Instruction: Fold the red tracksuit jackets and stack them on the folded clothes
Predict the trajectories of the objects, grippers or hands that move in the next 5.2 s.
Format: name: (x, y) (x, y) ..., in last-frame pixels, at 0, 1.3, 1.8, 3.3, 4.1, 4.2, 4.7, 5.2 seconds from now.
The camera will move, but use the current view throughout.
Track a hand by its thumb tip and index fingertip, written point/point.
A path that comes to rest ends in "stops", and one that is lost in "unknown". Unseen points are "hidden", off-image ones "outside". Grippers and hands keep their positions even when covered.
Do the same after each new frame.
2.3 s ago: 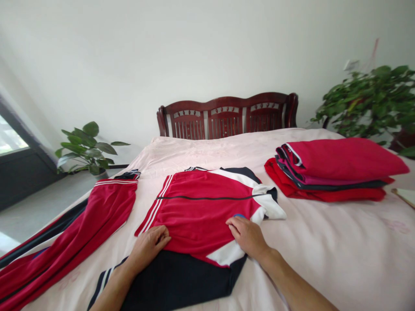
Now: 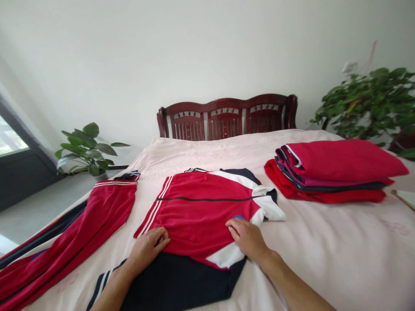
left hand: (169, 237)/(163, 243) (169, 238)/(164, 243) (168, 238)/(164, 243) (166, 239)/(164, 244) (185, 213)/(185, 201) (184, 213)/(184, 201) (170, 209)/(168, 198) (162, 204)/(157, 200)
right hand: (231, 226)/(226, 227) (220, 257)/(216, 258) (199, 285)/(197, 279) (237, 222)/(233, 224) (237, 222)/(233, 223) (238, 223)/(232, 223) (241, 222)/(234, 220) (242, 221)/(235, 220)

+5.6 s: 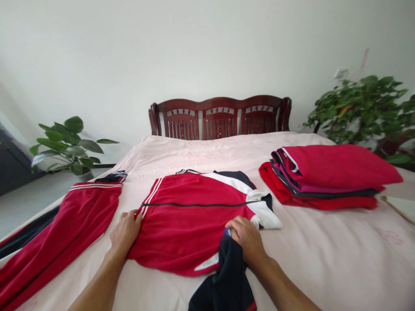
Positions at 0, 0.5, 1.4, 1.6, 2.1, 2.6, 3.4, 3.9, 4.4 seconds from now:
left hand: (141, 211)/(137, 211) (142, 211)/(133, 208) (140, 212)/(136, 213) (140, 211)/(136, 210) (137, 209)/(141, 215) (138, 208)/(140, 216) (140, 210)/(139, 213) (139, 212)/(136, 206) (143, 212)/(146, 206)

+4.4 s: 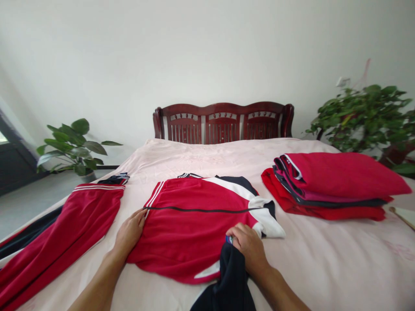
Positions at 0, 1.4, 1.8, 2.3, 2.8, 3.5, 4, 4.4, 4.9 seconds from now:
left hand: (144, 215)/(147, 210) (145, 216)/(148, 209) (145, 216)/(147, 209) (154, 218)/(156, 208) (163, 227)/(166, 212) stops

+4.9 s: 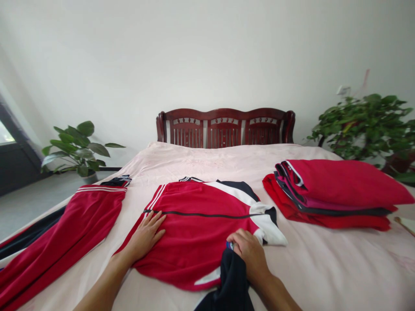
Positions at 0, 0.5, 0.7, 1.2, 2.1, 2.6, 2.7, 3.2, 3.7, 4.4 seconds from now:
red tracksuit jacket with navy sleeves and white collar: (201, 236) (201, 236) (201, 236) (201, 236) (198, 236) (199, 235) (200, 235) (198, 235) (199, 231) (200, 226)
left hand: (162, 229)/(166, 215) (163, 229)/(166, 215) (163, 229)/(165, 215) (164, 229)/(168, 217) (171, 229)/(174, 224) outside outside outside (132, 204)/(129, 193) (126, 261)/(134, 249)
right hand: (238, 245)/(229, 243) (239, 245)/(229, 243) (238, 244)/(229, 243) (238, 243)/(229, 243) (245, 230)/(241, 222) (245, 229)/(241, 222) (245, 230)/(241, 223) (245, 230)/(240, 224) (237, 234)/(230, 233) (213, 267)/(207, 261)

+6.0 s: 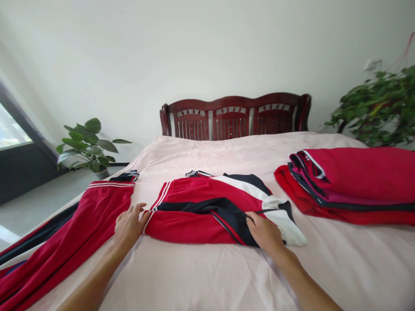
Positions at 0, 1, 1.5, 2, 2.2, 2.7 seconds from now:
left hand: (150, 211)/(148, 207) (156, 203)/(161, 193) (166, 183)/(164, 188) (146, 211)/(144, 214) (145, 209)/(144, 213) (150, 215)/(147, 216)
right hand: (249, 218)/(246, 215) (246, 220)/(246, 216) (247, 215)/(243, 212) (245, 219)/(241, 215) (249, 213)/(244, 212) (250, 212)/(254, 219)

